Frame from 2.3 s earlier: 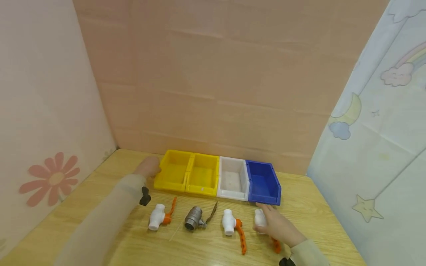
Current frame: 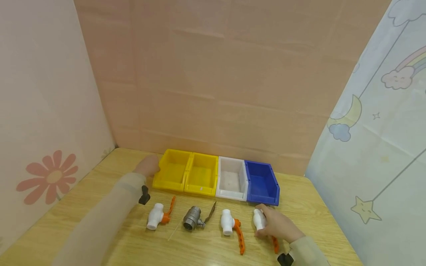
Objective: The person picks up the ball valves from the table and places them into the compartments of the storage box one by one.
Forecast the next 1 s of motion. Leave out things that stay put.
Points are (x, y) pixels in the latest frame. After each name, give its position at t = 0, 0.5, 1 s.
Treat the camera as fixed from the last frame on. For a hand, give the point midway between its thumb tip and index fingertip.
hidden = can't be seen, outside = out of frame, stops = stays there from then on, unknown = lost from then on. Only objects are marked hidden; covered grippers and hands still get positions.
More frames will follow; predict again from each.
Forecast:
white ball valve with orange handle: (260, 220) (262, 212) (263, 196)
right hand: (260, 225) (261, 216) (263, 200)

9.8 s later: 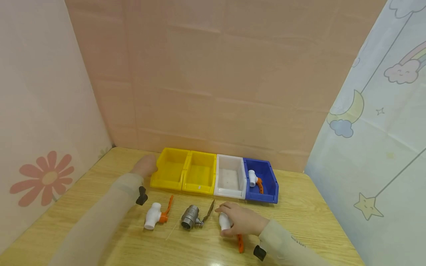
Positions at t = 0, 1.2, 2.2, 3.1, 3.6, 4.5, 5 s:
white ball valve with orange handle: (226, 221) (226, 222) (227, 223) (226, 186) (233, 160) (235, 155) (230, 159)
right hand: (220, 226) (221, 229) (223, 232) (222, 192) (230, 165) (233, 156) (229, 160)

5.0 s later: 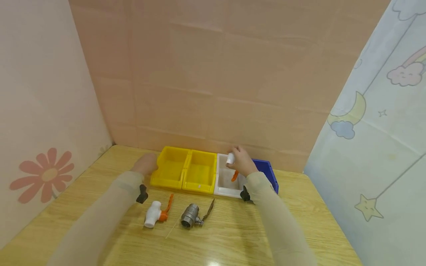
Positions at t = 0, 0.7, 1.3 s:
white ball valve with orange handle: (231, 159) (227, 168) (229, 172)
right hand: (230, 160) (226, 169) (228, 174)

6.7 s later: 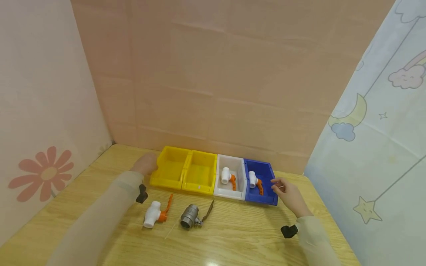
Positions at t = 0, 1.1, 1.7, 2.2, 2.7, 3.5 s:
left hand: (156, 167) (156, 167) (156, 168) (156, 167) (157, 168) (202, 185)
right hand: (276, 186) (282, 192) (280, 204) stops

